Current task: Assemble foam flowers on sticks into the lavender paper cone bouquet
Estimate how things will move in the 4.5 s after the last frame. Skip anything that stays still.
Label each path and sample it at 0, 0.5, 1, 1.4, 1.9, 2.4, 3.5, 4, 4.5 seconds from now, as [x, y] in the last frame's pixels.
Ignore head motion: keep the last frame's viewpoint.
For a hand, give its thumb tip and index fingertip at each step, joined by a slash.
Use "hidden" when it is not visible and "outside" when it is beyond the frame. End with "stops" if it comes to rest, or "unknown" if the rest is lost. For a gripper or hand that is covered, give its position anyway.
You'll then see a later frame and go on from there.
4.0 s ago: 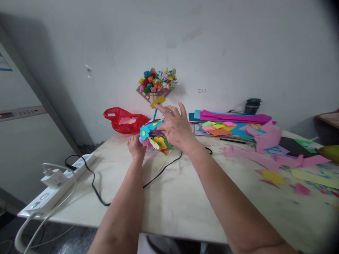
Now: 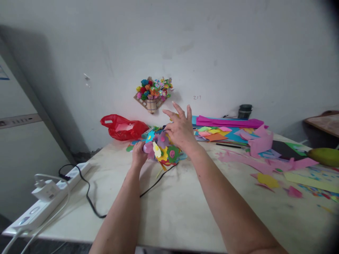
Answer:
foam flower bouquet in lavender paper cone: [159, 147] [152, 136] [146, 127] [150, 126] [154, 128] [164, 131] [169, 132] [155, 133] [148, 135]
right hand: [166, 129]/[161, 130] [174, 114]/[172, 111] [178, 125]/[177, 123] [179, 130]/[177, 124] [163, 151]/[164, 151] [156, 148]/[157, 147] [154, 152]/[153, 143] [161, 155]/[159, 153] [159, 143]/[160, 147]

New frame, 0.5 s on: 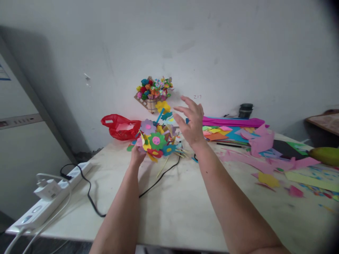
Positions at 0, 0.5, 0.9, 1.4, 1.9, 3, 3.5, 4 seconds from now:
foam flower bouquet in lavender paper cone: [152, 135] [146, 127] [150, 126] [155, 127] [165, 131] [169, 131] [155, 133] [148, 135]
right hand: [175, 113]/[172, 110] [178, 124]/[177, 123] [180, 129]/[178, 124] [163, 151]/[164, 151] [157, 148]/[157, 147] [155, 152]/[154, 142] [161, 155]/[159, 153] [160, 143]/[161, 147]

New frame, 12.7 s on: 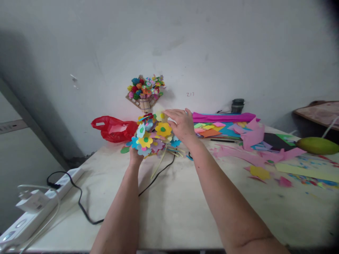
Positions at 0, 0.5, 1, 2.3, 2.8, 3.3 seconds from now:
foam flower bouquet in lavender paper cone: [151, 135] [151, 135] [140, 125] [140, 121] [145, 124] [157, 129]
left hand: [140, 138]/[142, 135] [139, 135]/[142, 131] [142, 140]/[134, 127] unknown
right hand: [170, 120]/[161, 113] [173, 122]/[162, 108] [189, 111]/[175, 109] [148, 160]/[150, 154] [158, 134]/[162, 140] [166, 124]/[168, 124]

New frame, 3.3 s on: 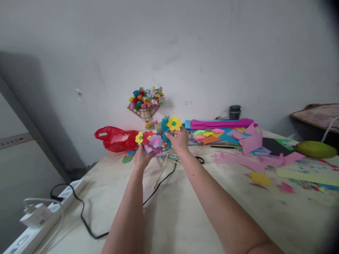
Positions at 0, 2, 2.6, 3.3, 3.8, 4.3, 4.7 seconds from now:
foam flower bouquet in lavender paper cone: [157, 138] [152, 138] [153, 139] [154, 140] [154, 140] [146, 136] [150, 136]
left hand: [157, 152]/[146, 144] [153, 150]/[142, 146] [154, 151]/[144, 146] [153, 154]/[146, 147] [152, 152]/[142, 145] [147, 146]/[133, 145] [148, 147]/[136, 144]
right hand: [166, 133]/[168, 133] [168, 131]/[170, 125] [166, 135]/[169, 131] [175, 130]/[167, 130] [180, 127]/[175, 125] [159, 138]/[157, 144] [164, 137]/[161, 144]

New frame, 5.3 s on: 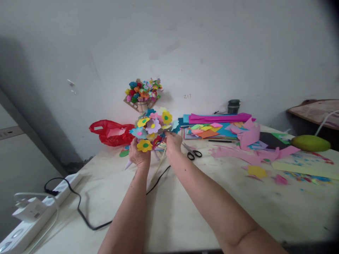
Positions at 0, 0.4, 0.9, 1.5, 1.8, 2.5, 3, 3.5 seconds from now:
foam flower bouquet in lavender paper cone: [152, 131] [150, 131] [152, 131] [151, 132] [150, 132] [144, 130] [136, 127] [138, 128]
left hand: [146, 144]/[135, 138] [147, 143]/[136, 138] [147, 144]/[137, 138] [148, 144]/[139, 141] [148, 144]/[142, 142] [148, 141]/[137, 140] [140, 137]/[138, 135] [147, 138]/[144, 135]
right hand: [166, 132]/[162, 134] [164, 133]/[159, 137] [163, 134]/[159, 136] [160, 136]/[156, 137] [159, 136]/[156, 138] [158, 131]/[156, 137] [148, 140]/[151, 141] [144, 163]/[148, 156]

